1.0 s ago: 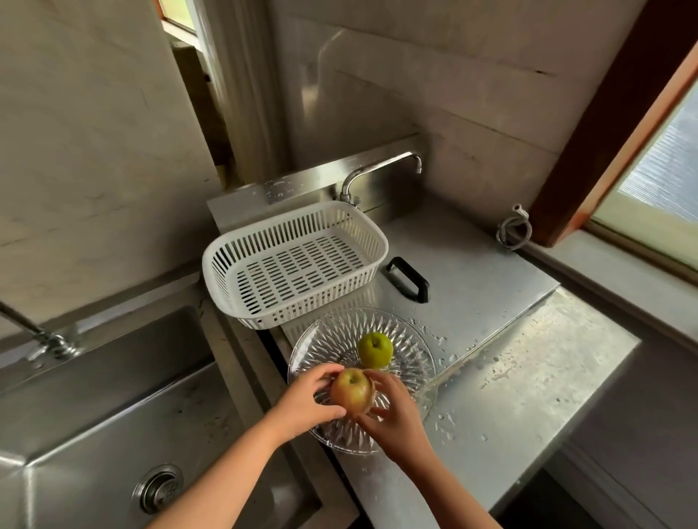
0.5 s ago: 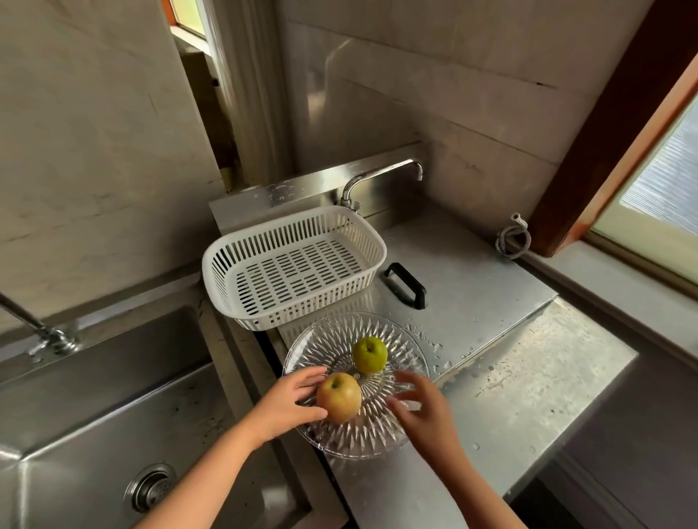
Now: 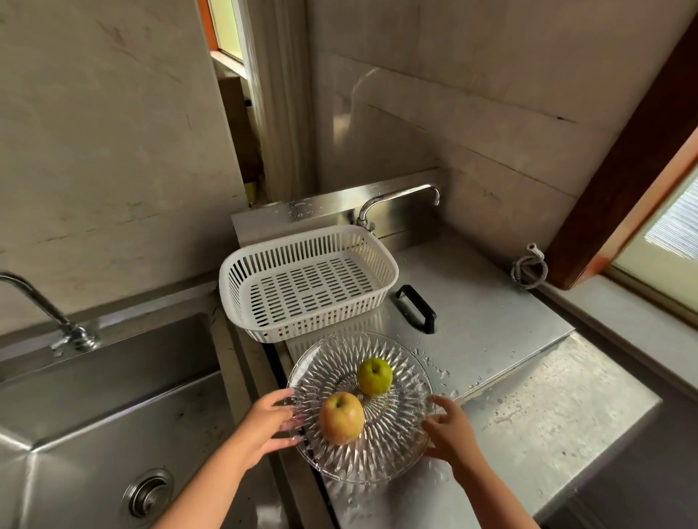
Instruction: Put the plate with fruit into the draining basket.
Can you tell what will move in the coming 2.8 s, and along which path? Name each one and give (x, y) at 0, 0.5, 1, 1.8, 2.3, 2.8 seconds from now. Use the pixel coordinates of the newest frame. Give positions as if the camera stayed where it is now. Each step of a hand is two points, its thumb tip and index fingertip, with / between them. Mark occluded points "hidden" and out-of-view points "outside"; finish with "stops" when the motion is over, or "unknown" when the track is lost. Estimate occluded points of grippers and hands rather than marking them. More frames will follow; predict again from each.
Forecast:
yellow apple: (341, 418) (343, 418) (324, 358) (297, 277) (294, 285) (295, 284)
clear glass plate: (360, 406) (363, 407) (345, 348) (312, 268) (309, 276) (309, 276)
small green apple: (374, 376) (376, 372) (357, 308) (317, 242) (313, 251) (313, 251)
left hand: (294, 415)/(296, 394) (294, 421)/(295, 394) (272, 367)/(271, 340) (256, 289)/(255, 274) (257, 295)/(253, 283) (259, 294)/(254, 283)
right hand: (425, 426)/(428, 399) (437, 432)/(427, 396) (419, 355)/(411, 325) (365, 268)/(359, 253) (358, 274)/(353, 259) (357, 276)/(356, 262)

